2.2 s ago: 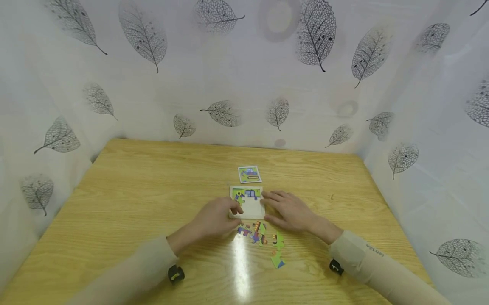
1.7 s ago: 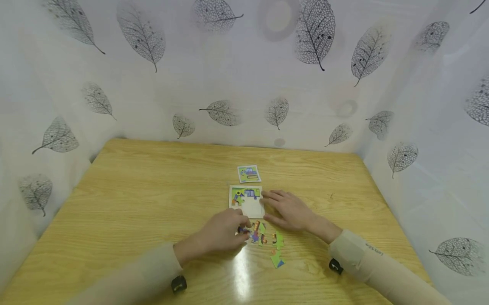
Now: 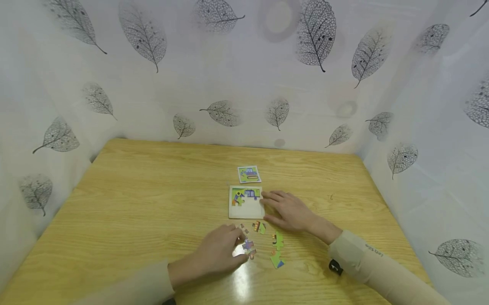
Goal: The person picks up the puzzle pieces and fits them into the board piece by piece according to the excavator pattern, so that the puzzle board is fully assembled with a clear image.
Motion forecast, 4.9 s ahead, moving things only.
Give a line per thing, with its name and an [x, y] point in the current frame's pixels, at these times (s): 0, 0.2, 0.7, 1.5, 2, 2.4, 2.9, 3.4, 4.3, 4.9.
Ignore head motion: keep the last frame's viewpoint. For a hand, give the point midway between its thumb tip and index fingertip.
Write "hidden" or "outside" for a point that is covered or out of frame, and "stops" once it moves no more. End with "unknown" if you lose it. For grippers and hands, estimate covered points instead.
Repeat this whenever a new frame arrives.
purple and red puzzle piece: [249, 248] [250, 249] [251, 250] [251, 249] [252, 242] [248, 213] [245, 201] stops
left hand: [246, 251] [250, 254] [252, 254] [250, 255] [250, 244] [245, 216] [242, 200] stops

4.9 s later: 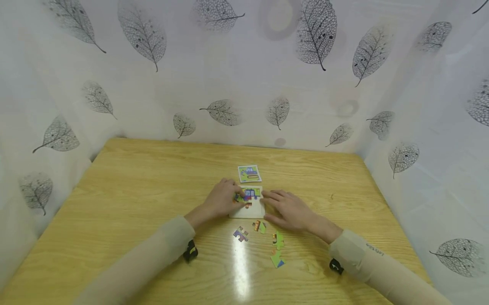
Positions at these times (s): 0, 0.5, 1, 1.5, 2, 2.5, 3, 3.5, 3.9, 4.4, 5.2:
left hand: [244, 202] [244, 202] [244, 202] [245, 203] [245, 208] [237, 227] [238, 237] [241, 238] [248, 245] [241, 241] [240, 242]

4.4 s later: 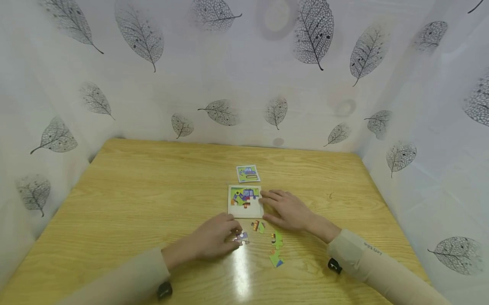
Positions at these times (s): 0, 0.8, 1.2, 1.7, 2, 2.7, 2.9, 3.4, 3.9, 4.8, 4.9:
purple puzzle piece with dark track tabs: [241, 238] [242, 239] [241, 239] [243, 226] [244, 206] [252, 200] stops
left hand: [240, 240] [239, 242] [239, 242] [239, 227] [240, 208] [250, 201] stops

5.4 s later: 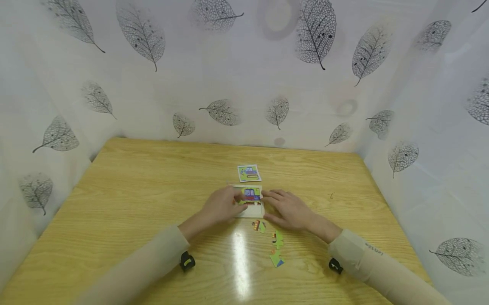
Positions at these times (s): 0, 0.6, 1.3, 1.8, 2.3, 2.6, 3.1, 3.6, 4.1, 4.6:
green puzzle piece with blue corner: [277, 260] [277, 260] [277, 260] [278, 260] [264, 259] [257, 257] [256, 257] [257, 257] [257, 254] [248, 238]
left hand: [246, 207] [254, 233] [272, 254] [275, 262] [263, 259] [254, 255] [255, 262] [256, 260] [255, 256] [246, 238]

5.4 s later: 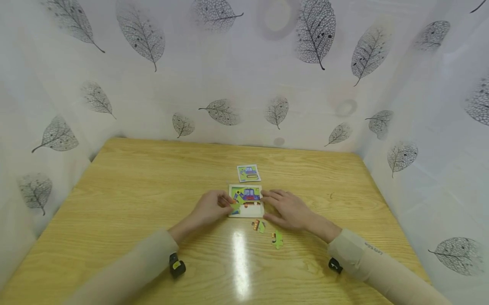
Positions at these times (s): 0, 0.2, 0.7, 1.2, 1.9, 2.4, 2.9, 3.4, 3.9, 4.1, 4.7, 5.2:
left hand: [232, 208] [233, 208] [233, 209] [234, 209] [236, 208] [236, 210] [236, 209] [237, 210] [238, 211] [243, 216] [256, 230] [271, 241]

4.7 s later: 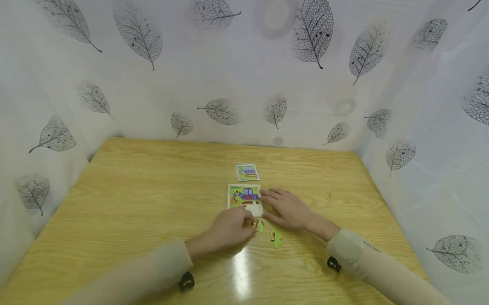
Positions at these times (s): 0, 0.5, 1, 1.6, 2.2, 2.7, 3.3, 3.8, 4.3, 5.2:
green puzzle piece with orange-black tabs: [276, 239] [276, 239] [276, 238] [259, 244] [255, 245] [255, 245] [254, 250] [249, 246] [245, 228] [245, 224]
left hand: [255, 229] [270, 240] [273, 241] [255, 249] [255, 248] [256, 248] [253, 251] [249, 249] [242, 228] [241, 225]

